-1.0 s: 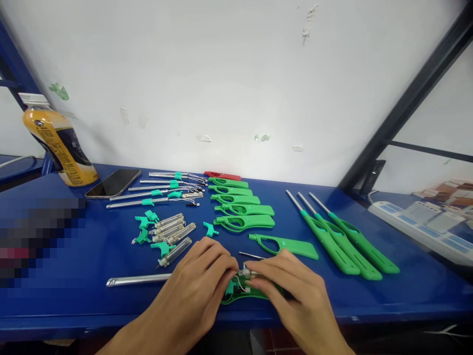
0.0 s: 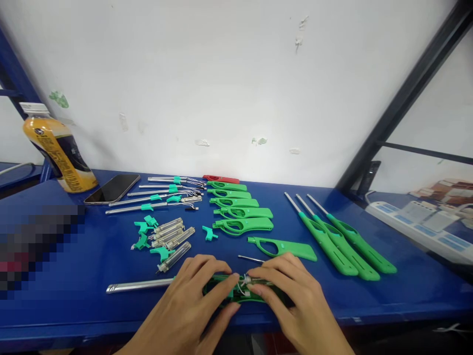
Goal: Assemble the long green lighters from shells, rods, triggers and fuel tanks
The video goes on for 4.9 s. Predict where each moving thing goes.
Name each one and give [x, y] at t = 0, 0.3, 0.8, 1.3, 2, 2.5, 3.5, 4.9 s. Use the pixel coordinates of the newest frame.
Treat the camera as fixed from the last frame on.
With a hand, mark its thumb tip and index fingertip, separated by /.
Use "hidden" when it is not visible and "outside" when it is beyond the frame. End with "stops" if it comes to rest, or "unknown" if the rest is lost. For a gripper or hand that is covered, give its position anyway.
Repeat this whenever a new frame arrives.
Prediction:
left hand: [230, 292]/[243, 283] [234, 293]/[247, 287] [233, 295]/[247, 289] [233, 295]/[246, 289] [233, 296]/[244, 289] [194, 278]/[217, 271] [168, 280]/[200, 282] [212, 285]/[227, 279]
right hand: [254, 281]/[247, 280] [254, 283]/[244, 279] [257, 282]/[240, 275] [258, 281]/[242, 275] [257, 284]/[238, 274] [256, 284]/[241, 280] [256, 284]/[241, 281] [257, 283]/[253, 289]

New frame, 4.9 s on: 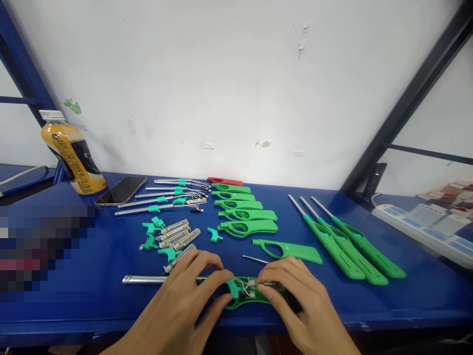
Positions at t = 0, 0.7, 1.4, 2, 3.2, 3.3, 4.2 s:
green lighter shell cover: [290, 250] [290, 250] [290, 250] [294, 251] [244, 289] stops
left hand: [218, 286]/[232, 280] [223, 285]/[235, 286] [224, 285]/[237, 282] [223, 283]/[238, 279] [194, 280]/[211, 277] [193, 279]/[210, 278] [184, 287]/[205, 270]
right hand: [262, 285]/[258, 291] [264, 281]/[258, 289] [289, 265]/[280, 268] [304, 258]/[295, 248] [265, 296]/[252, 281] [265, 296]/[252, 282] [262, 303]/[250, 287]

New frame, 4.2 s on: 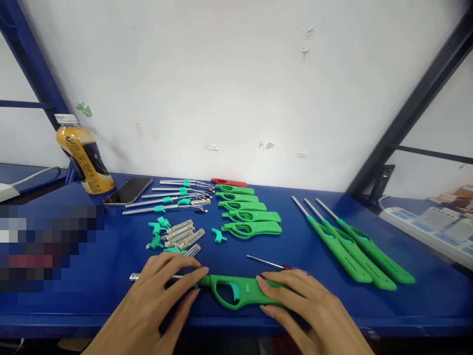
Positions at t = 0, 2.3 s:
long green lighter body with metal rod: [225, 291] [227, 308]
green lighter shell cover: [248, 291] [257, 313]
left hand: [190, 285]/[210, 269] [189, 301]/[213, 275]

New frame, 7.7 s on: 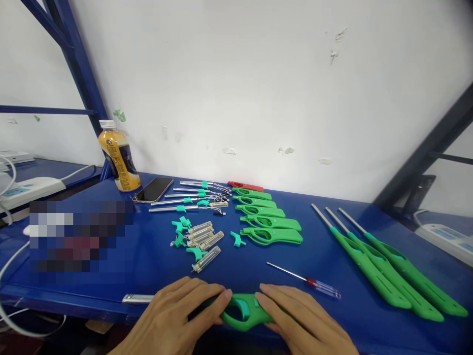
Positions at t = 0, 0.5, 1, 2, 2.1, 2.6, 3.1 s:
long green lighter body with metal rod: [233, 309] [231, 308] [234, 292] [235, 296] stops
green lighter shell cover: [256, 310] [254, 309] [252, 294] stops
small screwdriver with red and clear handle: [306, 280] [306, 280] [302, 278] [312, 280] [315, 279] [393, 250] [304, 242]
left hand: [203, 305]/[231, 298] [192, 300]/[227, 297] [200, 284]/[214, 271] [177, 231]/[175, 238] [177, 230]/[175, 237] [239, 239]/[247, 245] [255, 263]/[264, 268]

